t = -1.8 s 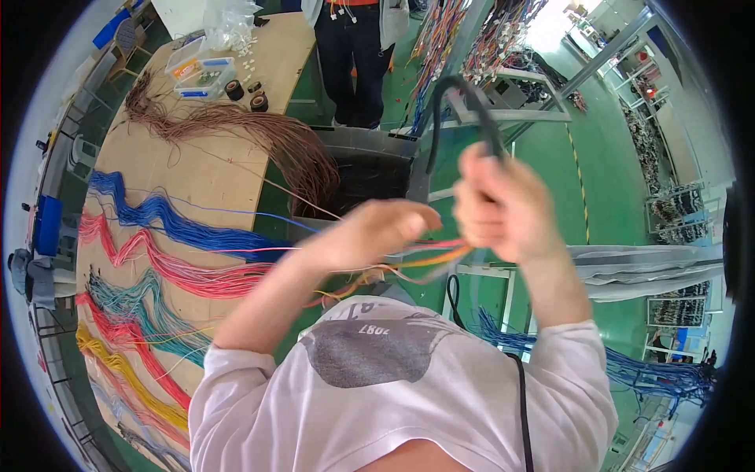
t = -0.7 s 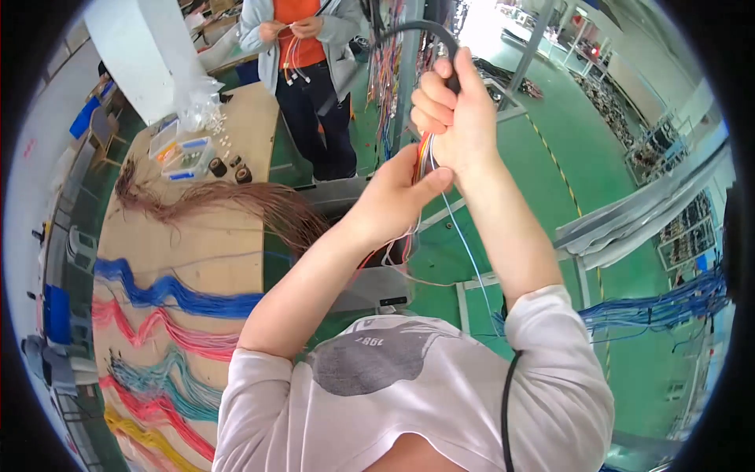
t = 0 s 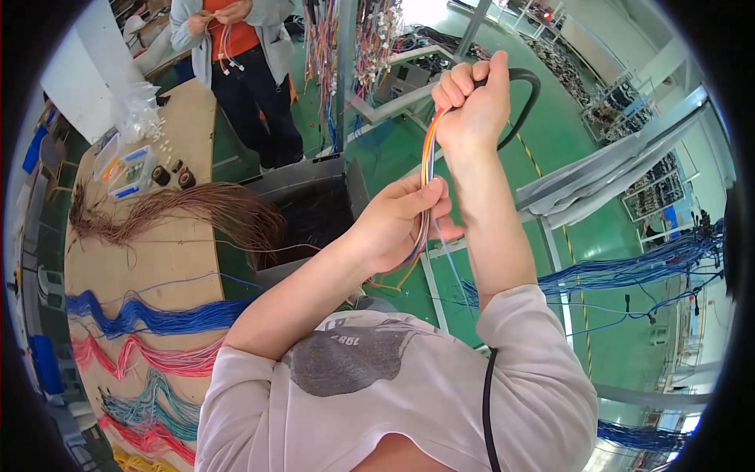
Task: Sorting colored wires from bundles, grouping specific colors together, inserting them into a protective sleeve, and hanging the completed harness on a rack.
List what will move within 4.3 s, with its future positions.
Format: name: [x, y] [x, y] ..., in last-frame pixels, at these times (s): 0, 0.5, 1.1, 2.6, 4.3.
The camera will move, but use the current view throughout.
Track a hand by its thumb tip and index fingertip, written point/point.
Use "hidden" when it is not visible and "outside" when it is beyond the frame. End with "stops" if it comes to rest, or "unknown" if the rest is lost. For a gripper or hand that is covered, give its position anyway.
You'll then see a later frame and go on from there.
black-sleeved wire harness: [474, 87] [429, 119] [388, 98] [689, 156] [297, 231]
left hand: [434, 181]/[446, 193] [402, 182]/[413, 204] [408, 181]/[420, 194] [192, 184]/[201, 182] [276, 205]/[268, 213]
right hand: [505, 56]/[482, 78] [435, 72]/[433, 106] [374, 91]/[385, 121] unknown

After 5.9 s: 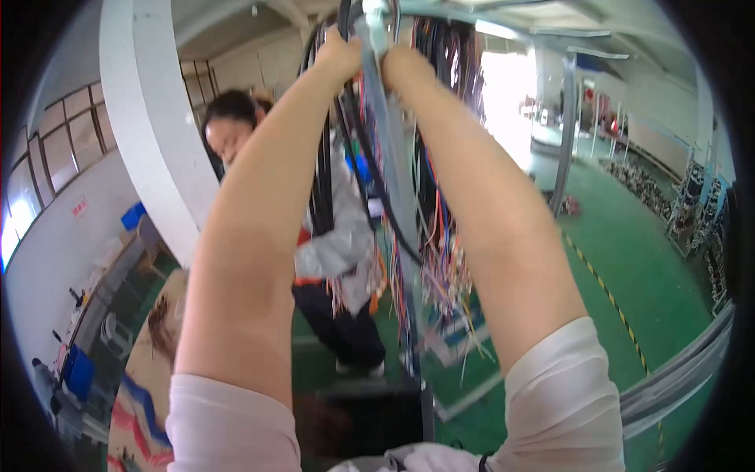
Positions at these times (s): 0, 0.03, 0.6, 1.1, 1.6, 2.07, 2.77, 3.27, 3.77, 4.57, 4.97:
black-sleeved wire harness: [356, 106] [353, 120] [341, 322] [371, 321] hidden hidden hidden hidden hidden hidden hidden
bunch of mixed colored wires: hidden hidden hidden hidden [295, 410] [272, 421] [259, 465] outside outside outside outside
left hand: [359, 43]/[347, 43] [360, 59]/[351, 60] [359, 356]/[366, 367] [387, 408]/[399, 410] outside [294, 457]/[283, 451] outside outside outside outside outside
right hand: [390, 65]/[395, 57] [389, 73]/[393, 64] [335, 334]/[341, 322] [367, 273]/[370, 282] [297, 417]/[301, 415] [280, 427]/[287, 433] [260, 449]/[265, 454] outside outside outside outside

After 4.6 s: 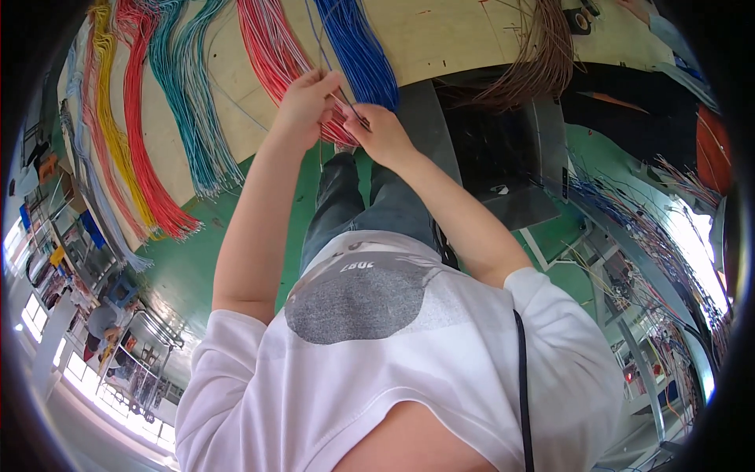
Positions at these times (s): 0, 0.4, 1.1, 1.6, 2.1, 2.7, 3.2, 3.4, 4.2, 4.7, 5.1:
bunch of mixed colored wires: [333, 77] [322, 74] [308, 113] [279, 128] [249, 107] [228, 128] [247, 121] [243, 123] [252, 114] [297, 75] [258, 98]
left hand: [338, 74]/[338, 80] [326, 70]/[328, 76] [299, 141]/[317, 146] [264, 150]/[286, 155] [242, 152]/[262, 158] [217, 151]/[233, 158] [230, 145]/[250, 147] [228, 141]/[240, 150] [236, 125]/[252, 129] [269, 150]/[273, 146] [207, 159]/[202, 156]
right hand: [358, 115]/[359, 105] [360, 123]/[366, 121] [307, 65]/[294, 85] [284, 53]/[274, 62] [284, 38]/[268, 51] [239, 91]/[241, 91] [246, 106]/[257, 100] [243, 123]/[253, 124] [247, 119]/[255, 118] [273, 89]/[278, 97] [270, 106]/[282, 102]

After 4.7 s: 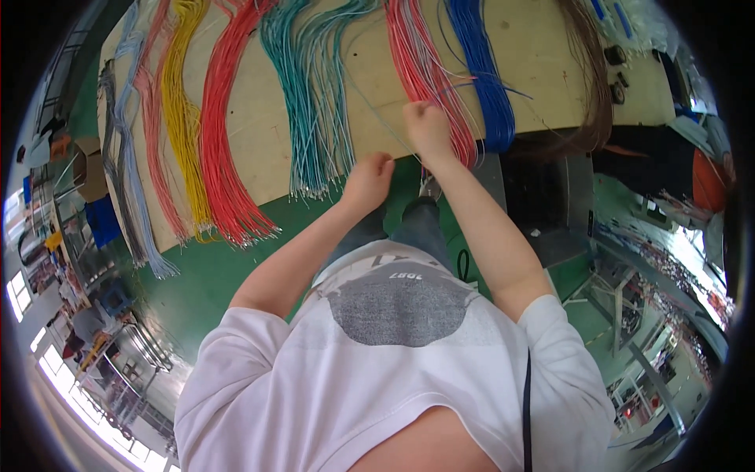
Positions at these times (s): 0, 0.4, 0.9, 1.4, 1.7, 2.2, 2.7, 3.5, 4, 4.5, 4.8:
bunch of mixed colored wires: [434, 101] [370, 113] [399, 136] [379, 159] [338, 163] [292, 165] [289, 162] [284, 158] stops
left hand: [392, 163]/[390, 161] [302, 160]/[296, 156] [238, 176]/[229, 176] [232, 166]/[228, 169] [243, 161]/[247, 161] [204, 179]/[202, 178] [192, 201]/[194, 200] [193, 200]/[192, 202] [162, 223]/[164, 223] [150, 226]/[148, 229] [153, 226]/[151, 229]
right hand: [410, 106]/[407, 116] [384, 124]/[393, 123] [407, 135]/[405, 142] [383, 151]/[379, 162] [331, 163]/[332, 177] [284, 166]/[286, 180] [287, 156]/[287, 170] [281, 152]/[281, 166] stops

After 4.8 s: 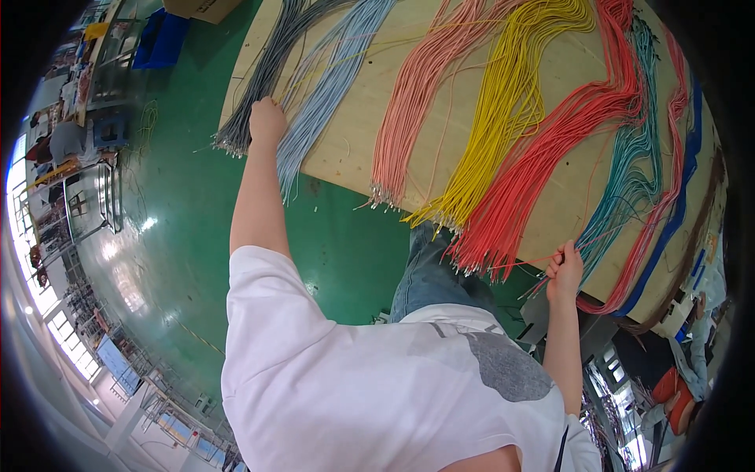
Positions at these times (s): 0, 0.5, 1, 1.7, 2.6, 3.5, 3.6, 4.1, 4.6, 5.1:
bunch of mixed colored wires: [572, 248] [573, 248] [621, 303] [623, 338] [638, 321] [617, 322] [612, 357] [549, 425] [557, 394] [553, 374]
left hand: [281, 105]/[272, 105] [266, 92]/[265, 97] [642, 269]/[641, 271] [617, 343]/[612, 341] [631, 333]/[624, 333] [623, 356]/[635, 356] [613, 379]/[622, 379] [551, 421]/[548, 418] [559, 394]/[554, 397] [555, 375]/[551, 379]
right hand: [573, 240]/[564, 250] [573, 238]/[564, 245] [620, 314]/[608, 315] [628, 336]/[620, 337] [660, 300]/[655, 290] [616, 329]/[612, 323] [608, 364]/[603, 357] [542, 435]/[530, 430] [464, 435]/[463, 432] [455, 428]/[454, 427]

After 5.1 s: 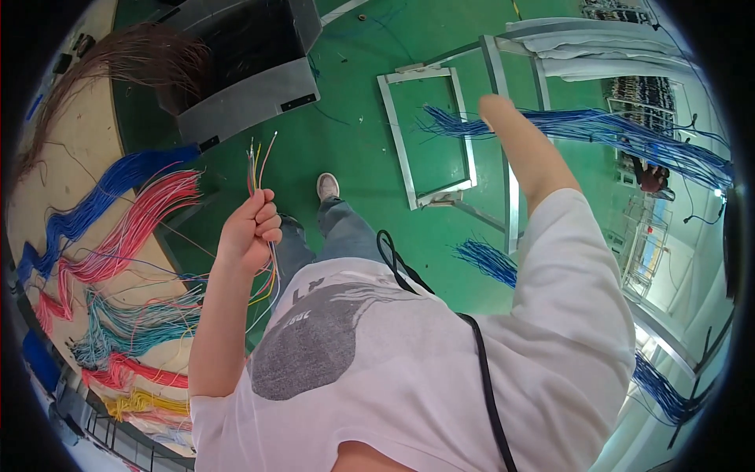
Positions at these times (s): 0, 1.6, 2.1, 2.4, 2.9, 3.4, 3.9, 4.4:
bunch of mixed colored wires: [260, 218] [199, 133] [190, 125] [175, 120] [169, 209] [255, 246] [221, 271] [191, 342]
black protective sleeve: hidden hidden [268, 57] [205, 50] [143, 71] [189, 174] [166, 201] [47, 166]
left hand: [259, 191]/[269, 196] [199, 134]/[209, 131] [189, 124]/[203, 122] [173, 117]/[187, 120] [169, 188]/[191, 192] [236, 236]/[250, 230] [210, 256]/[231, 249] [183, 342]/[210, 330]
right hand: [490, 114]/[490, 112] [293, 60]/[296, 59] [252, 61]/[250, 62] [203, 47]/[194, 79] [138, 137]/[140, 134] [193, 190]/[196, 196] [125, 178]/[150, 183] unknown

